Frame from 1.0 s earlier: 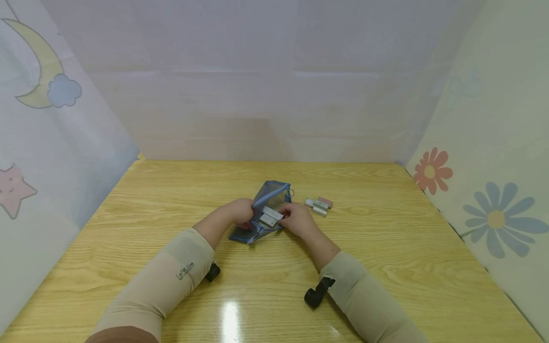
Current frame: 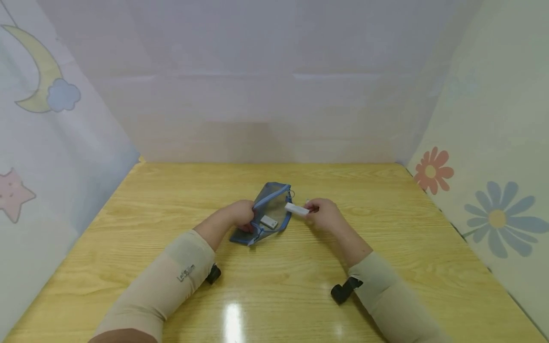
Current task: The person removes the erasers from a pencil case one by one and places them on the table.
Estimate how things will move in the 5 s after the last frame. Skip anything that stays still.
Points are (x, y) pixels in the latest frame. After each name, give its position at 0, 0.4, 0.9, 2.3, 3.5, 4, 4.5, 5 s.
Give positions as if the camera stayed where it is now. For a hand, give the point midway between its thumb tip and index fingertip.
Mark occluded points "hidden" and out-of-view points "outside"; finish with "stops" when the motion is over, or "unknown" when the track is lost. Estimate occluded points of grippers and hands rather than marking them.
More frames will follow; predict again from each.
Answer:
long white eraser: (297, 210) (315, 204) (331, 196) stops
right hand: (311, 213) (328, 207) (344, 201) (346, 205) (340, 198) (322, 200) (296, 210) (284, 218)

